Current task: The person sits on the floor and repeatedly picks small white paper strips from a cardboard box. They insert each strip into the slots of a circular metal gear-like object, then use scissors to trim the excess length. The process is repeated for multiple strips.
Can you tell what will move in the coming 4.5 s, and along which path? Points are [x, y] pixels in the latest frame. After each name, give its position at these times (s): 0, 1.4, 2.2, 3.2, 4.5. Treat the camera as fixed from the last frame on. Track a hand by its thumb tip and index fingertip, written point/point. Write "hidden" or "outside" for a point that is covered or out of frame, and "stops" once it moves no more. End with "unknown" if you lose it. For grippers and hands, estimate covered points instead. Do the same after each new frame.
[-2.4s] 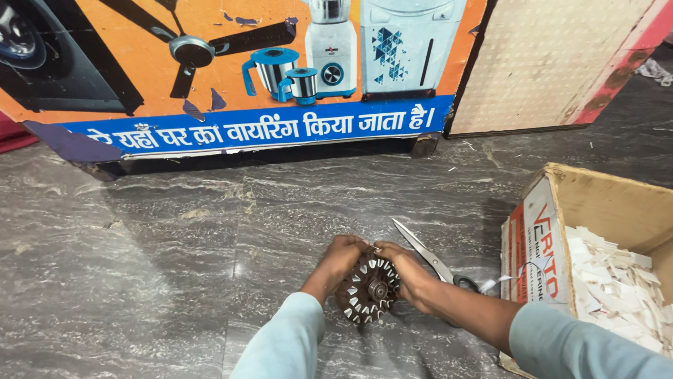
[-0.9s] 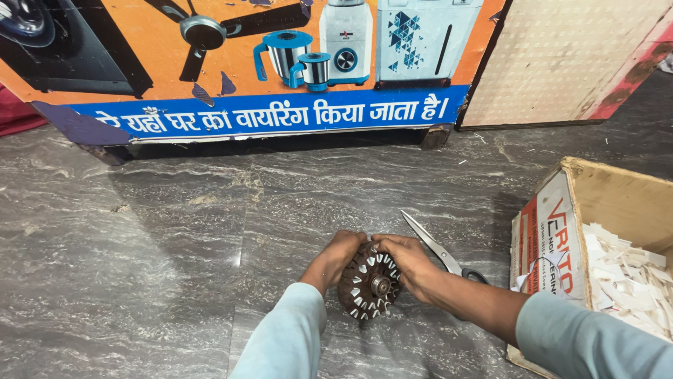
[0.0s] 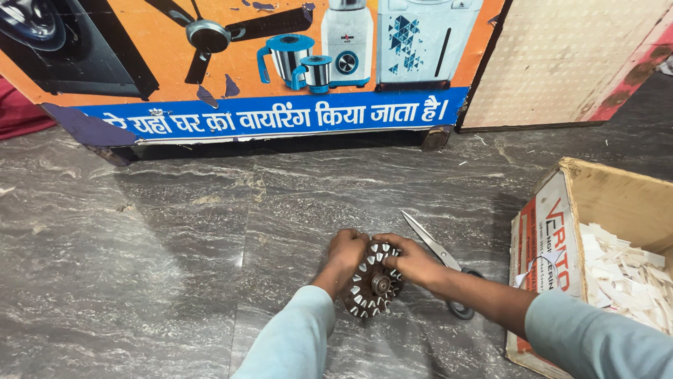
round slotted metal stator: [372, 279] [377, 242] stops
small white paper strip: hidden hidden hidden [570, 250] [555, 260]
left hand: [365, 235]/[365, 241] [515, 270]/[518, 256] [514, 266]/[501, 240] [569, 249]/[558, 240] [539, 240]/[538, 237]
right hand: [385, 265]/[374, 241] [553, 290]/[564, 264] [575, 279]/[563, 262] [554, 260]/[547, 269] [564, 261]/[555, 249]

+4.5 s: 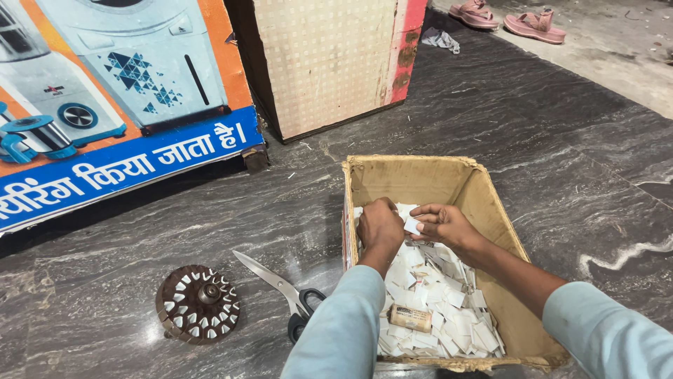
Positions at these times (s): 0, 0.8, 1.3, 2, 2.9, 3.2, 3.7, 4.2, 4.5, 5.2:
round slotted metal stator: [198, 304] [198, 304] [234, 307] [252, 297] [246, 294] [247, 294] [257, 286] stops
small white paper strip: [412, 225] [337, 161] [253, 250] [249, 258] [230, 265] [228, 267] [243, 255] [245, 254] [245, 246] [234, 247]
left hand: [394, 214]/[394, 210] [279, 174]/[259, 160] [239, 260]/[222, 248] [268, 269]/[252, 270] [222, 285]/[227, 273] [225, 280]/[221, 274] [237, 268]/[239, 263] [238, 266]/[239, 262] [241, 269]/[240, 259] [225, 267]/[226, 259]
right hand: [417, 224]/[410, 215] [346, 164]/[343, 161] [257, 248]/[260, 244] [252, 260]/[240, 255] [233, 265]/[227, 260] [232, 270]/[229, 263] [245, 257]/[241, 253] [245, 252]/[244, 250] [243, 244]/[247, 244] [229, 240]/[232, 243]

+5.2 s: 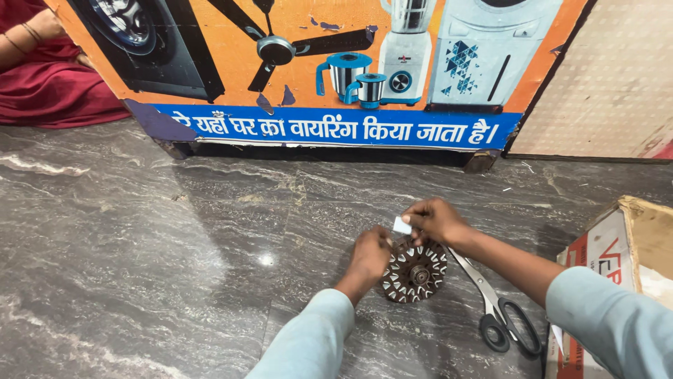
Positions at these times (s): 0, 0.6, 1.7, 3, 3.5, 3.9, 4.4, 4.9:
small white paper strip: [402, 225] [403, 223] [399, 231] [403, 227] [408, 236] [426, 236] [415, 239] [410, 243]
left hand: [388, 237]/[390, 232] [400, 227]/[401, 220] [392, 241]/[395, 226] [401, 220]/[396, 220] [399, 236]/[408, 233] [403, 244]/[397, 236] [407, 236]/[406, 235] [405, 237]/[407, 233]
right hand: [402, 218]/[400, 222] [409, 219]/[405, 209] [406, 226]/[402, 222] [409, 236]/[402, 217] [418, 237]/[416, 236] [435, 240]/[434, 237] [421, 243]/[425, 244] [418, 244]/[419, 239]

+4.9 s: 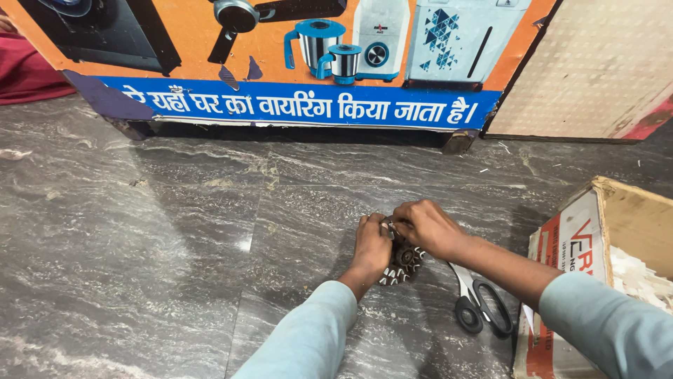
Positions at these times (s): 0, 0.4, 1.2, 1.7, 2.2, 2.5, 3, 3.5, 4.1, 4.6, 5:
small white paper strip: [389, 225] [394, 221] [400, 221] [403, 221] [402, 224] [402, 226] [393, 227] [389, 228] hidden hidden hidden
left hand: [384, 220]/[385, 216] [388, 217]/[390, 216] [392, 215]/[392, 209] [391, 217]/[395, 213] [407, 233]/[389, 213] [397, 228]/[388, 217] [396, 234]/[383, 219] [391, 232]/[382, 222] [404, 226]/[389, 222] [398, 227]/[383, 223] [396, 228]/[381, 223]
right hand: [397, 227]/[398, 222] [400, 222]/[403, 220] [406, 218]/[405, 218] [404, 232]/[407, 217] [406, 229]/[394, 212] [406, 227]/[396, 214] [397, 225]/[392, 217] [394, 225]/[393, 218] [455, 300]/[463, 266] [472, 330]/[479, 275] [461, 318]/[472, 272]

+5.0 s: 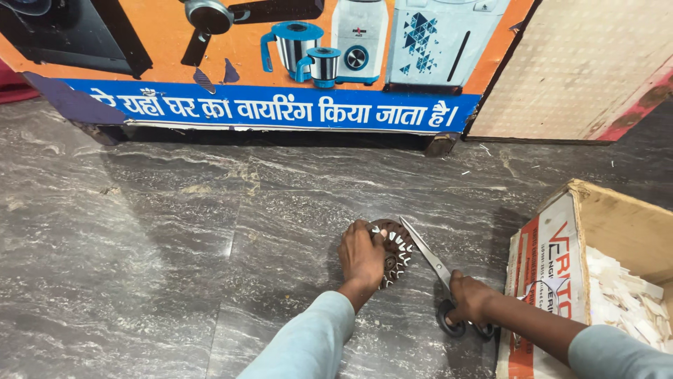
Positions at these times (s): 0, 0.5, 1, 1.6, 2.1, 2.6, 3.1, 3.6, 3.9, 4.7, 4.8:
round slotted metal stator: [386, 253] [381, 253] [384, 249] [337, 261] [323, 262] [330, 258] [327, 260] [326, 262] [330, 268] [335, 270] [336, 269]
black-handled scissors: [443, 274] [442, 275] [445, 254] [421, 267] [387, 235] [389, 246] [376, 237] [366, 234] [366, 242] [381, 248] [381, 246]
left hand: [382, 232]/[367, 227] [375, 233]/[358, 225] [368, 232]/[364, 232] [320, 239]/[318, 241] [329, 239]/[311, 226] [340, 232]/[329, 226] [336, 232]/[323, 229] [337, 235]/[320, 230] [344, 241]/[326, 230] [351, 244]/[335, 239] [350, 245]/[337, 246]
right hand: [447, 320]/[458, 273] [445, 320]/[455, 280] [426, 259]/[444, 270] [405, 271]/[428, 278] [374, 240]/[392, 235] [383, 248]/[406, 267] [373, 240]/[398, 253] [360, 240]/[386, 249] [357, 244]/[392, 250] [375, 253]/[400, 265] [377, 254]/[397, 263]

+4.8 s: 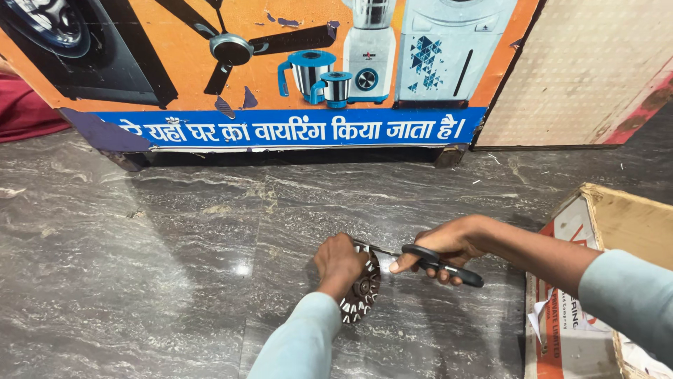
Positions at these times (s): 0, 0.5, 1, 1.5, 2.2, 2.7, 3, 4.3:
black-handled scissors: [402, 256] [408, 257] [407, 256] [404, 252] [400, 253] [399, 250] [388, 249] [401, 248]
left hand: [365, 258]/[352, 259] [367, 255]/[354, 250] [365, 257]/[350, 254] [368, 257]/[352, 257] [366, 256]/[347, 250] [366, 258]/[350, 257] [369, 258]/[352, 257] [371, 258]/[340, 238]
right hand: [393, 266]/[413, 274] [397, 259]/[431, 271] [399, 275]/[418, 272] [408, 275]/[424, 275] [404, 271]/[417, 273] [401, 268]/[417, 270] [390, 268]/[407, 267] [388, 264]/[427, 262]

